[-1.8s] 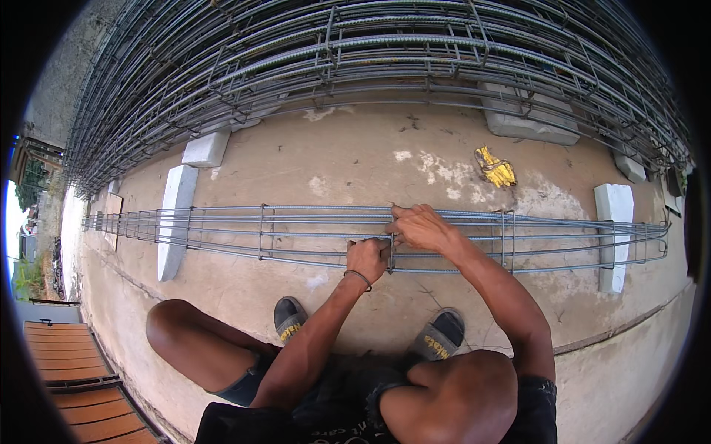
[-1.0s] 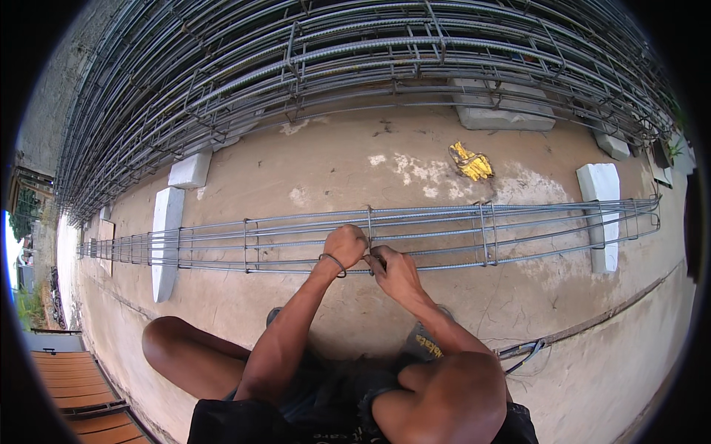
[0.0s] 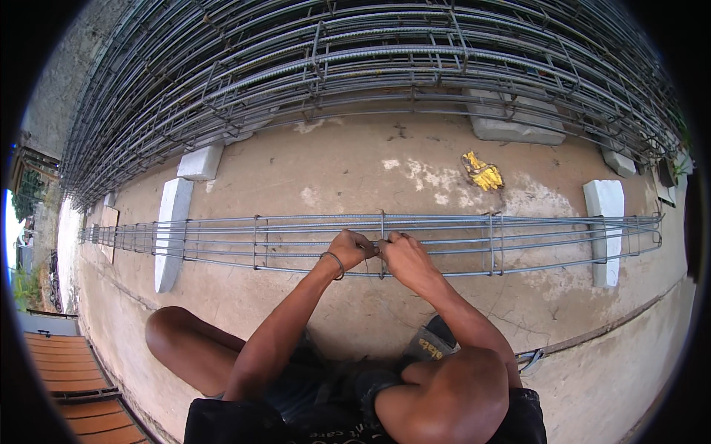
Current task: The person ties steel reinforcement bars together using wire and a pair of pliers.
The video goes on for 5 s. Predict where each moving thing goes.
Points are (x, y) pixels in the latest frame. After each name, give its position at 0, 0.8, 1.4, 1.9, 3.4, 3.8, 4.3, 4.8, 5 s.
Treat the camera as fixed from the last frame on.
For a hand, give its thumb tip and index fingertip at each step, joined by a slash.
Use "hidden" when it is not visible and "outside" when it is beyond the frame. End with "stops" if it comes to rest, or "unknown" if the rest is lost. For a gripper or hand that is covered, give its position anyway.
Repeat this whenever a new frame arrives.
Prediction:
steel pliers with dark and yellow handles: (529, 359) (529, 359) (529, 359) (529, 359) (633, 276) (504, 227) (453, 253) (454, 265) (457, 264)
thin length of tie wire: (378, 249) (407, 295) (463, 289) (396, 260) (341, 309) stops
left hand: (376, 250)/(368, 254) (409, 256)/(406, 254) (386, 243)/(377, 249) (380, 250)/(370, 245) (542, 354)/(558, 311) (492, 297)/(484, 279) (414, 260)/(417, 251) (419, 267)/(421, 248) (418, 267)/(421, 248)
right hand: (385, 251)/(383, 245) (404, 264)/(393, 261) (507, 318)/(515, 313) (515, 383)/(524, 383) (610, 332)/(623, 214) (489, 252)/(498, 229) (453, 277)/(454, 243) (440, 276)/(449, 250) (445, 276)/(453, 250)

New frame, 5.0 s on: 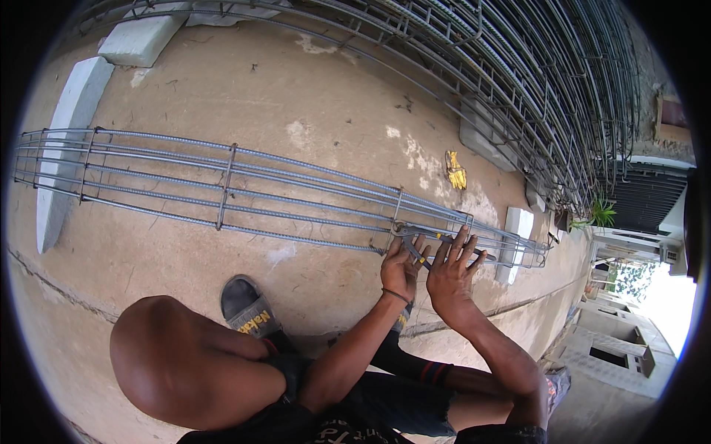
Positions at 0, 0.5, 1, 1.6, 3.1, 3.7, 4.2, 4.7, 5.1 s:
steel pliers with dark and yellow handles: (428, 246) (429, 246) (430, 252) (433, 263) (439, 253) (440, 261) (433, 271) (442, 258) (435, 267)
left hand: (409, 247)/(405, 227) (416, 250)/(404, 228) (411, 247)/(408, 229) (415, 216)/(420, 233) (420, 223)/(425, 230) (423, 221)/(424, 235) (426, 228)/(430, 240) (428, 220)/(428, 238) (431, 229)/(435, 239)
right hand: (440, 263)/(451, 242) (434, 274)/(445, 247) (439, 270)/(442, 261) (446, 278)/(434, 266) (447, 261)/(456, 261) (455, 278)/(462, 258) (445, 295)/(439, 299) (452, 279)/(469, 257) (436, 294)/(436, 300)

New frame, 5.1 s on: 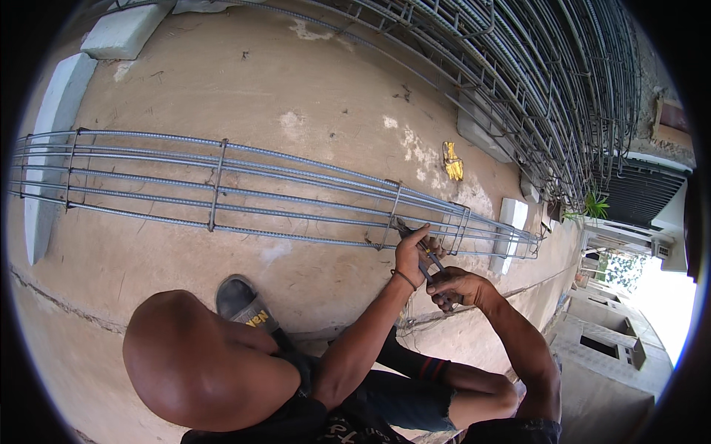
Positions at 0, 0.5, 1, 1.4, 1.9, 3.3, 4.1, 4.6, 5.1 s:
steel pliers with dark and yellow handles: (427, 255) (434, 252) (419, 255) (419, 259) (396, 252) (382, 234) (380, 233) (394, 244) (411, 234)
thin length of tie wire: (420, 322) (475, 311) (514, 262) (500, 312) (505, 344) (444, 283) (512, 362) hidden hidden
left hand: (424, 221)/(428, 231) (418, 212)/(419, 229) (410, 215)/(409, 234) (414, 221)/(408, 238) (391, 217)/(390, 233) (387, 205)/(383, 219) (384, 202)/(380, 217) (388, 210)/(389, 224) (391, 224)/(396, 234)
right hand: (431, 288)/(431, 293) (499, 291)/(493, 291) (526, 267)/(522, 267) (523, 340)/(525, 334) (522, 370)/(520, 366) (453, 298)/(455, 298) (531, 381)/(532, 382) (442, 288)/(449, 270) (458, 242)/(437, 252)

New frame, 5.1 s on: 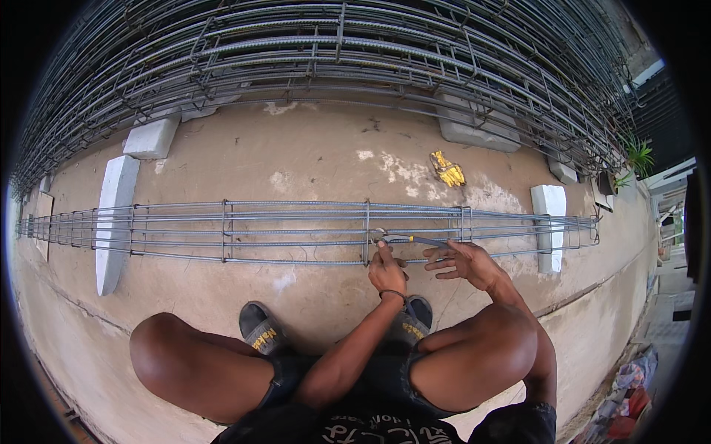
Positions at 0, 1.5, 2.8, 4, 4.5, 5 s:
steel pliers with dark and yellow handles: (410, 249) (482, 265) stops
long steel rebar cage: (336, 232) (372, 231) (447, 228) (467, 220) (482, 231) (482, 231)
left hand: (380, 241)/(395, 252) (451, 212)/(444, 208) (475, 219)/(466, 213) (468, 203)/(461, 199) (488, 183)/(479, 190) (493, 164)/(481, 173)
right hand: (447, 241)/(432, 259) (463, 250)/(464, 252) (523, 221)/(523, 220) (528, 223)/(524, 226) (512, 250)/(518, 250) (447, 259)/(453, 259)

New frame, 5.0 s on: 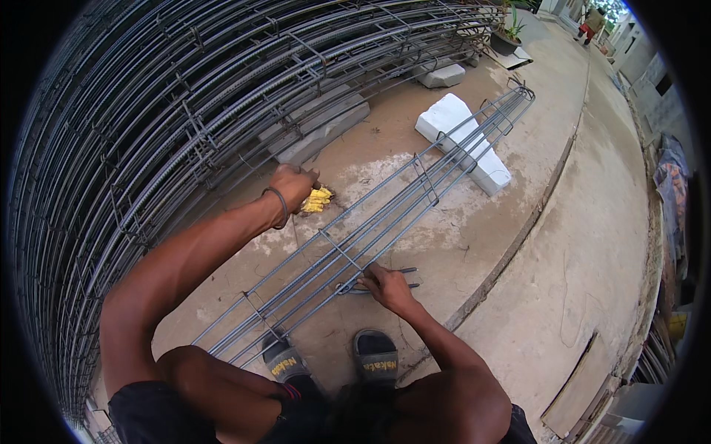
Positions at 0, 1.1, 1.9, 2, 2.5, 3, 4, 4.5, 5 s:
thin length of tie wire: hidden (386, 308) (458, 200) (530, 308) (467, 298) (431, 243) (410, 170) (501, 217) (485, 256)
left hand: (317, 171)/(315, 190) (328, 206)/(318, 199) (371, 45)/(399, 73) (399, 84)/(411, 121) (439, 178)/(448, 207) (400, 177)/(415, 198) (353, 351)/(354, 335) (421, 195)/(418, 195) (452, 199)/(451, 203)
right hand: (361, 282)/(370, 275) (376, 294)/(370, 271) (455, 226)/(442, 204) (462, 266)/(461, 239) (469, 287)/(456, 286) (426, 246)/(424, 253) (422, 176)/(414, 179) (487, 202)/(480, 198) (453, 201)/(464, 185)

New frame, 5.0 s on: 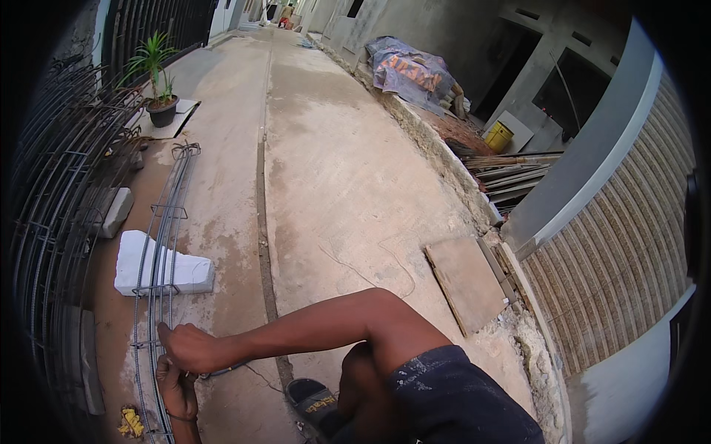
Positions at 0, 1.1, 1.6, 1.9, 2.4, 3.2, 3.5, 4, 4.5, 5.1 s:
thin length of tie wire: (239, 364) (229, 355) (263, 345) (246, 386) (219, 381) (215, 404) (215, 406) (206, 424) stops
left hand: (169, 360)/(172, 362) (206, 389)/(209, 384) (235, 410)/(238, 405) (232, 433)/(226, 428) (199, 427)/(187, 424) (184, 419)/(180, 411) (188, 420)/(184, 414) (184, 433)/(180, 431) stops
right hand: (173, 358)/(167, 335) (189, 362)/(181, 351) (233, 380)/(226, 374) (230, 406)/(230, 402) (209, 395)/(214, 394) (208, 410)/(215, 415) (205, 410)/(211, 411) (206, 429)/(205, 422) stops

